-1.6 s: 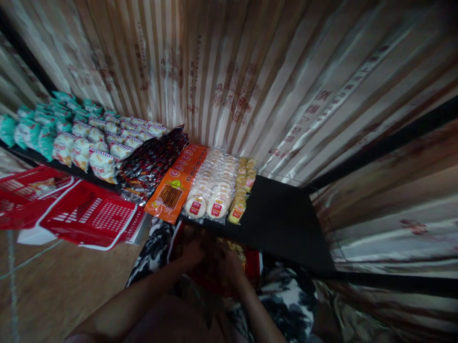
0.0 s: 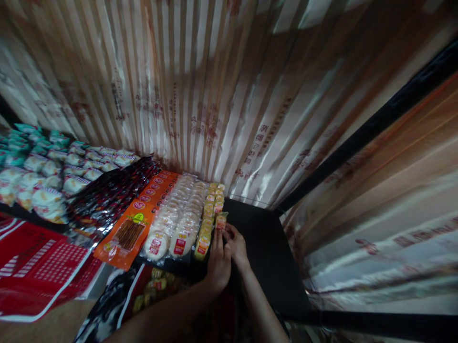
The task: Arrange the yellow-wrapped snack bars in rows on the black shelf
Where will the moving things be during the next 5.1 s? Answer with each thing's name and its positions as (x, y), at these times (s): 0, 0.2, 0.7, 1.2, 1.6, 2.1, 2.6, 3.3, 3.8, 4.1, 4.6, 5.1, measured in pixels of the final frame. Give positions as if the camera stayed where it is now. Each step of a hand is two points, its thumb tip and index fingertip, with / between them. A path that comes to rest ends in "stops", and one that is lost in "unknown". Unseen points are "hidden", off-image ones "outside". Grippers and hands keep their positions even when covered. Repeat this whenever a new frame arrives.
yellow-wrapped snack bar: hidden hidden hidden hidden hidden hidden hidden (202, 292) (222, 256) (221, 241) (217, 225) (217, 223)
right hand: (223, 229)/(223, 226) (222, 225)/(223, 221) (221, 227)/(219, 222) (223, 260)/(220, 247) (184, 298)/(177, 288) unknown

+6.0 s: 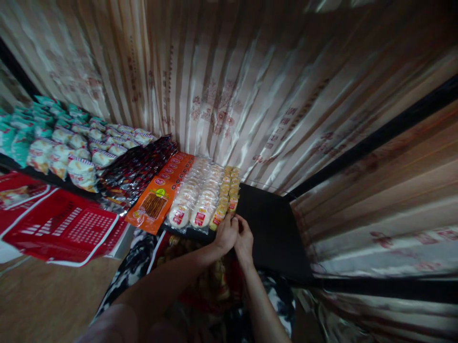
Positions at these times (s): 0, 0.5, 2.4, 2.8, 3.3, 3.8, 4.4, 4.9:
yellow-wrapped snack bar: hidden hidden hidden (201, 256) (231, 247) (236, 218) (232, 210) (232, 209)
left hand: (233, 219)/(235, 214) (238, 220)/(245, 221) unknown
right hand: (234, 223)/(235, 217) (242, 227)/(244, 219) (203, 251)/(201, 249) (204, 265)/(206, 252) (231, 255)/(236, 243) (237, 223)/(240, 217) (235, 215)/(236, 208) (235, 218)/(238, 209)

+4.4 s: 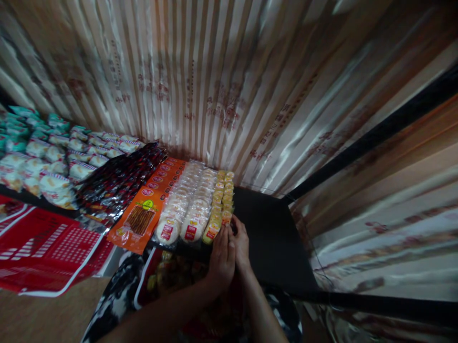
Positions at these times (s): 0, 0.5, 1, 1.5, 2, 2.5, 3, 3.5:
yellow-wrapped snack bar: hidden hidden hidden hidden (192, 275) (216, 279) (227, 268) (238, 243)
left hand: (231, 244)/(228, 229) (232, 245)/(228, 230) (194, 280)/(202, 276) (178, 285)/(181, 284) (186, 280)/(187, 270) (211, 289)/(212, 280) (223, 278)/(224, 264) (224, 266)/(228, 251)
right hand: (229, 225)/(231, 216) (229, 228)/(233, 218) (222, 272)/(218, 268) (187, 292)/(183, 288) (194, 288)/(196, 273) (221, 296)/(219, 282) (239, 288)/(233, 275) (239, 251)/(244, 242)

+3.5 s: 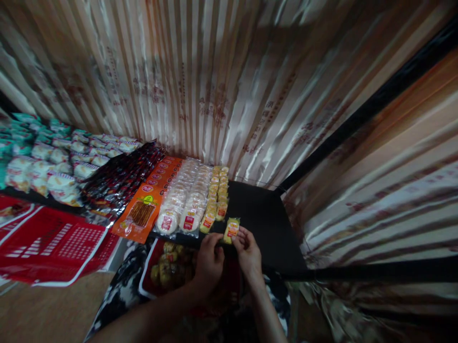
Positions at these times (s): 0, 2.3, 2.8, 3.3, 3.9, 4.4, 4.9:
yellow-wrapped snack bar: (232, 230) (220, 216) stops
yellow-wrapped snack bar: hidden hidden (193, 271) (209, 257) (225, 242) (225, 229) (222, 222)
left hand: (220, 249)/(223, 236) (185, 268)/(187, 263) unknown
right hand: (233, 235)/(237, 229) (192, 280)/(187, 266) (206, 278)/(200, 263) (220, 261)/(217, 257) (228, 255)/(227, 247) (224, 237)/(224, 232) (223, 232)/(226, 225)

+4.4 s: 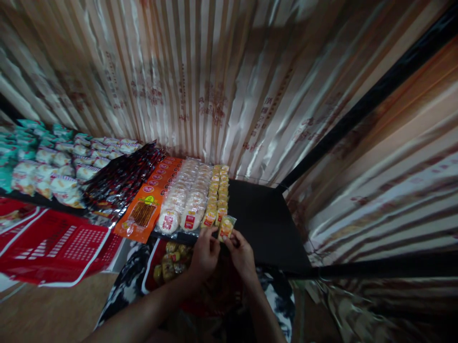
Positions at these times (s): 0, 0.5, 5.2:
right hand: (225, 236)/(225, 231) (224, 231)/(227, 223) (231, 156)/(226, 159)

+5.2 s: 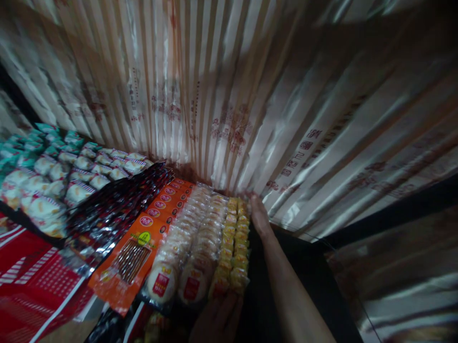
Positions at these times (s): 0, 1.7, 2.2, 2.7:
right hand: (254, 195)/(245, 194) (177, 331)/(173, 318) outside/(173, 329) outside

